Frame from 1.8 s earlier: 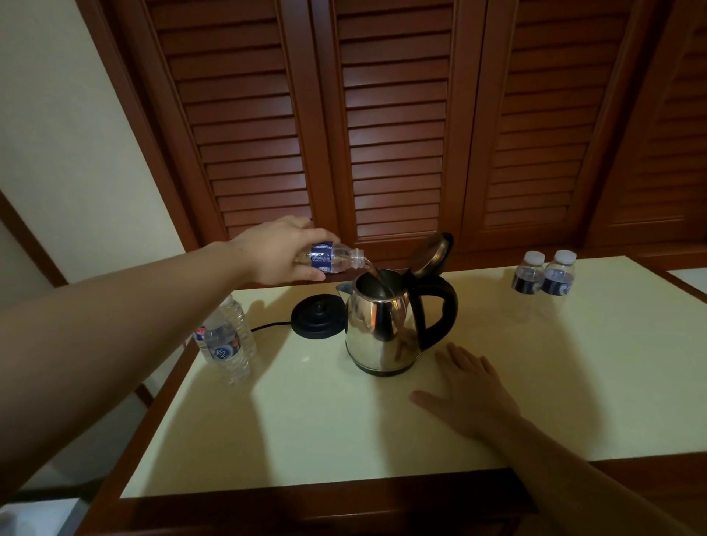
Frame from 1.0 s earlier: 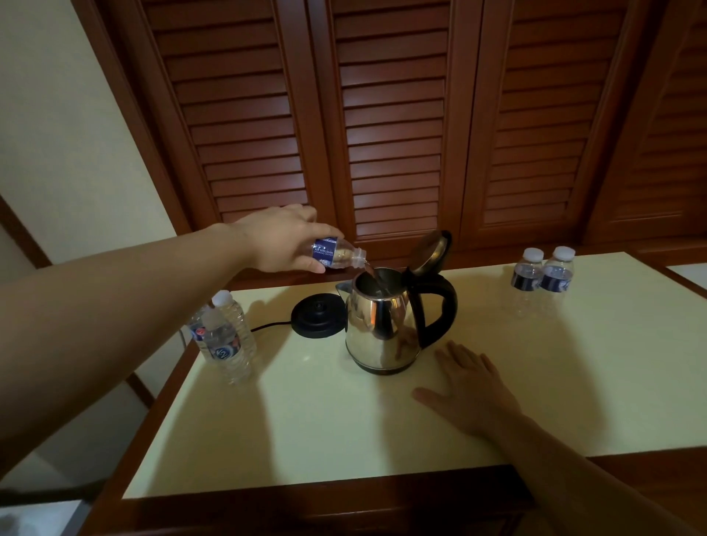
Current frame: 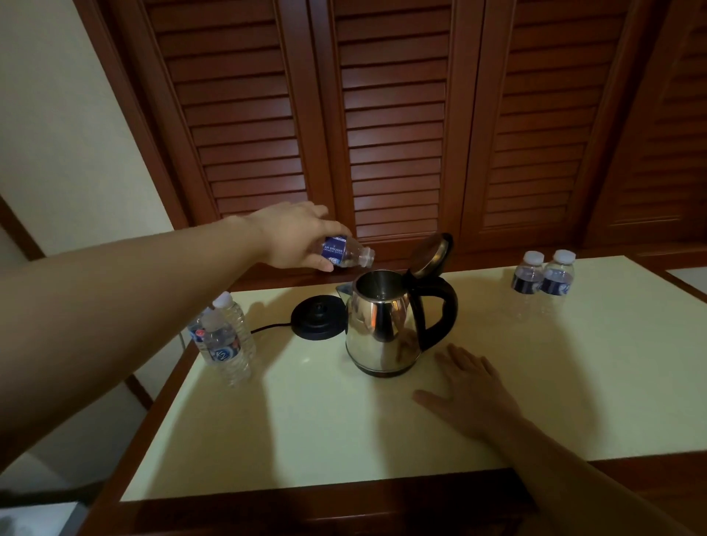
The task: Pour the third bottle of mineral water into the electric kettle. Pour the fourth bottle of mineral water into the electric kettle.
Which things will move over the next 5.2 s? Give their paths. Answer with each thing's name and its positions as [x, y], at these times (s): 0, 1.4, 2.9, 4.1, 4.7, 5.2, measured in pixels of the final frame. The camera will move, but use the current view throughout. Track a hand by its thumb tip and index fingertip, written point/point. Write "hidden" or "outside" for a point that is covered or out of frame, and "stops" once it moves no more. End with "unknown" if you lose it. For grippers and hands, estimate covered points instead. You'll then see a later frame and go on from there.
small clear water bottle with blue label: [325, 248] [323, 374] [495, 355] [569, 304] stops
white bottle cap: hidden [351, 348] [551, 327] [588, 271] stops
left hand: [334, 265]/[351, 230] [327, 393]/[323, 358] [542, 379]/[517, 329] [511, 382]/[486, 354] [379, 414]/[379, 396] [230, 396]/[216, 399]
right hand: [419, 389]/[438, 347] [346, 354]/[345, 342] [550, 333]/[548, 330] [577, 283]/[597, 256] [423, 397]/[427, 385] [312, 423]/[319, 390]

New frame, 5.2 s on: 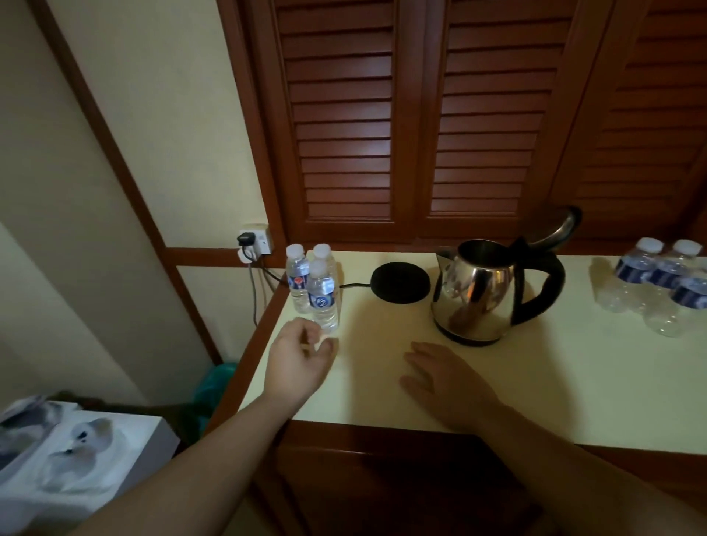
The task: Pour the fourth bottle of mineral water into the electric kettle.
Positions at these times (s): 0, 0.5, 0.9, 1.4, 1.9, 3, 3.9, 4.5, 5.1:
small clear water bottle with blue and red label: [323, 297] [335, 304] [399, 335] [405, 334] [406, 333] [415, 251] [412, 234] [414, 232] [420, 228]
white bottle cap: [318, 266] [333, 273] [405, 300] [409, 296] [412, 289] hidden [469, 369] stops
left hand: [329, 340]/[318, 341] [352, 316]/[338, 310] [414, 355]/[389, 346] [415, 355]/[404, 342] [416, 355]/[405, 340] [433, 265]/[423, 229] [420, 247]/[434, 210] [423, 244]/[441, 210] [429, 244]/[451, 206]
right hand: [404, 376]/[406, 348] [413, 366]/[415, 351] [398, 292]/[422, 301] [405, 300]/[418, 303] [411, 291]/[396, 284] [497, 370]/[513, 324] [502, 365]/[515, 329] stops

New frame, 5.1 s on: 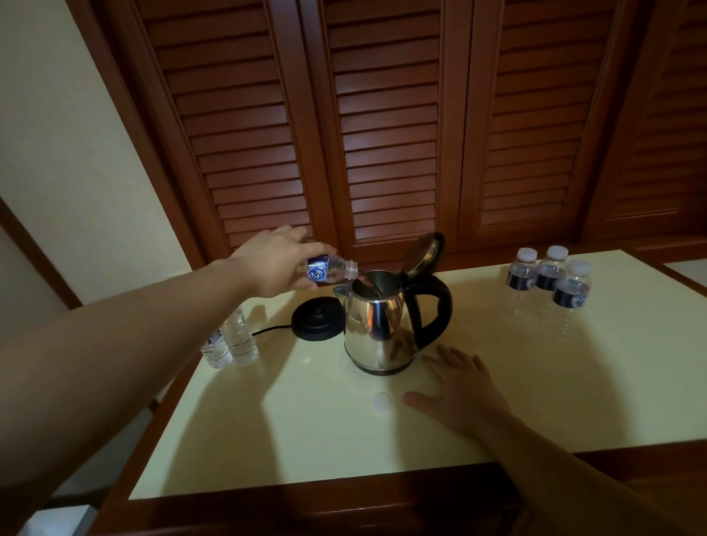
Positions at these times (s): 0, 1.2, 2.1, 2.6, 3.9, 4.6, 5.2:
small clear water bottle with blue and red label: [312, 269] [335, 261] [309, 315] [306, 376] [393, 378] [484, 352] [528, 318]
white bottle cap: [382, 401] [382, 401] [378, 391] [375, 385] [424, 358] [508, 323] [534, 285]
left hand: [319, 285]/[336, 244] [339, 274]/[362, 240] [324, 334]/[319, 299] [322, 395]/[320, 358] [405, 398]/[407, 356] [510, 369]/[489, 329] [550, 330]/[529, 311]
right hand: [407, 392]/[424, 351] [409, 388]/[424, 350] [413, 384]/[419, 366] [363, 391]/[374, 387] [425, 360]/[434, 374] [541, 348]/[550, 350] [587, 355]/[605, 335]

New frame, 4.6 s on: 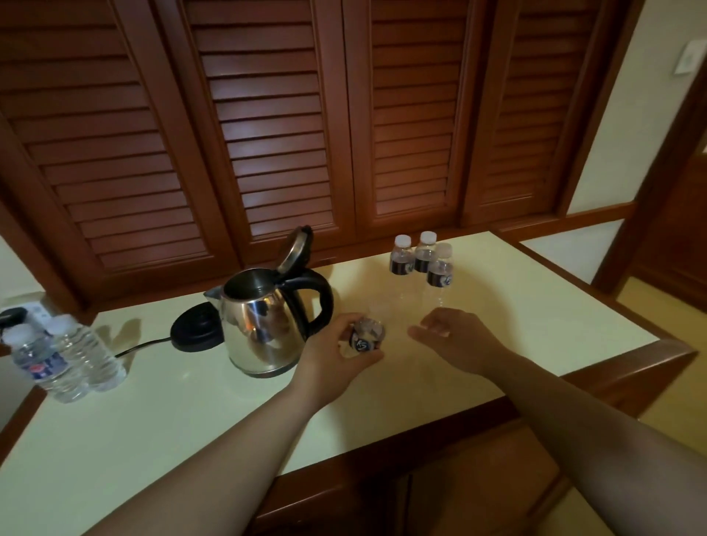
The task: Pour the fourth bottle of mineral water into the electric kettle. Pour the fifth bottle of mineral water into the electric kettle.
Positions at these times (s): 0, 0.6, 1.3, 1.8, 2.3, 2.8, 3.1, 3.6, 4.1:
small clear water bottle with blue and red label: [362, 339] [406, 300] [413, 282] stops
small clear water bottle with blue and red label: [46, 365] [46, 365] [46, 365] [46, 365] [46, 365] [43, 366] [44, 365] [79, 401] [101, 407]
white bottle cap: [379, 308] [405, 270] [415, 254] stops
white bottle cap: [19, 334] [19, 334] [19, 334] [19, 334] [19, 334] [18, 332] [20, 333] [55, 370] [18, 384]
left hand: [382, 352]/[365, 316] [423, 309]/[405, 294] [424, 311]/[397, 295] [355, 398]/[347, 364] [154, 437]/[157, 412] [67, 396]/[31, 381] [74, 377]/[63, 357] [99, 421]/[85, 401] [116, 423]/[97, 405]
right hand: [410, 328]/[421, 328] [454, 328]/[471, 307] [458, 328]/[471, 309] [395, 361]/[407, 366] [234, 422]/[243, 410] [172, 443]/[186, 389] [171, 444]/[184, 390] [99, 377]/[121, 364] [17, 388]/[47, 372]

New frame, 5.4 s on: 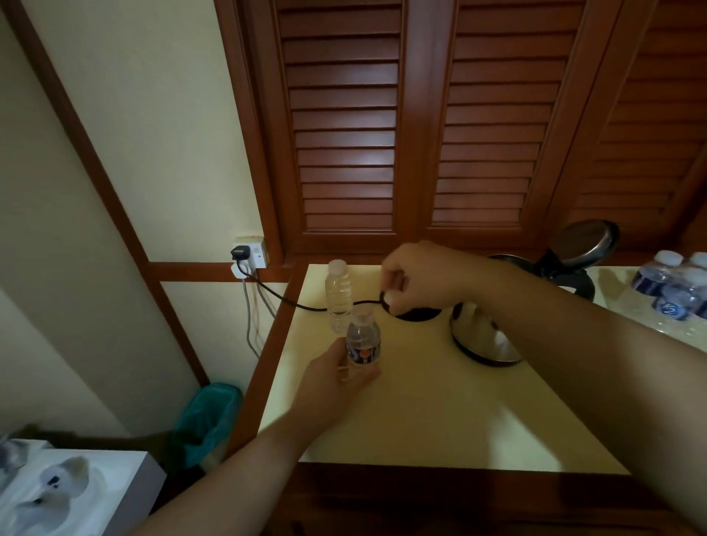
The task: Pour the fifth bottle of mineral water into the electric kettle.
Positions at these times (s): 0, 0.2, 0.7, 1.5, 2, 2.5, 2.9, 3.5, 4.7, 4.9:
small clear water bottle with blue and red label: [363, 348] [364, 347] [369, 333] [446, 260] [436, 252] [441, 244] [443, 241] [449, 241] [475, 233] [470, 236]
white bottle cap: [392, 296] [400, 309] [419, 338] [446, 381] stops
left hand: [375, 367]/[366, 345] [378, 371]/[351, 328] [386, 349]/[367, 321] [465, 277]/[459, 245] [442, 266]/[451, 230] [446, 253]/[456, 220] [449, 251]/[459, 215] [453, 257]/[467, 218] [479, 248]/[484, 213] [476, 252]/[476, 211]
right hand: [388, 306]/[382, 293] [415, 354]/[419, 345] [459, 386]/[455, 364] [552, 376]/[567, 341] [552, 374]/[565, 342] stops

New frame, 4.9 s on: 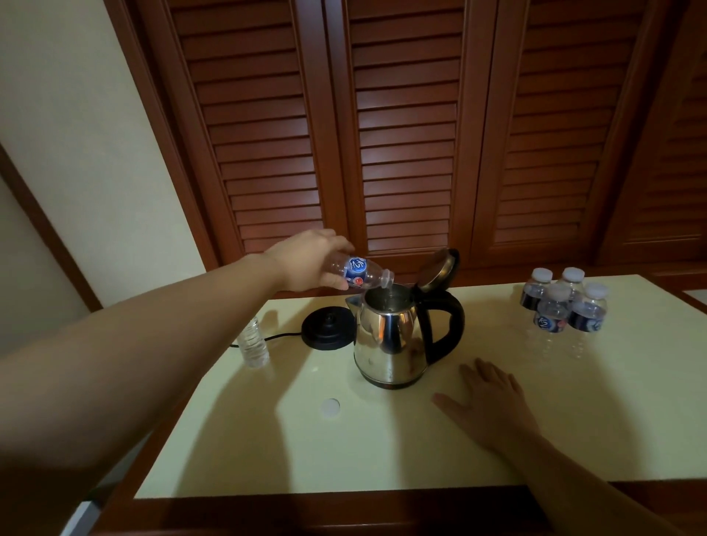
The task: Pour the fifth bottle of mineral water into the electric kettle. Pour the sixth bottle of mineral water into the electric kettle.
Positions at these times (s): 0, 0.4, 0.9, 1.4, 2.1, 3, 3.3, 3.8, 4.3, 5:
small clear water bottle with blue and red label: [349, 270] [319, 313] [259, 382] [264, 381] [306, 381] [492, 376] [595, 340] [601, 341] stops
white bottle cap: [330, 408] [330, 408] [304, 383] [275, 355] [325, 361] [527, 344] [611, 306] [613, 309] stops
left hand: [346, 285]/[351, 247] [328, 328]/[312, 311] [272, 397]/[263, 366] [269, 402]/[264, 367] [309, 405]/[312, 365] [513, 422]/[479, 358] [496, 425]/[476, 395] [493, 427]/[474, 405] [454, 423]/[443, 403] [275, 395]/[253, 378]
right hand: [438, 392]/[462, 361] [433, 394]/[451, 377] [319, 411]/[333, 401] [275, 354]/[280, 344] [321, 366]/[325, 363] [512, 346]/[523, 347] [606, 310]/[608, 311] [600, 318]/[613, 296] [517, 363]/[526, 345] [335, 433]/[340, 389]

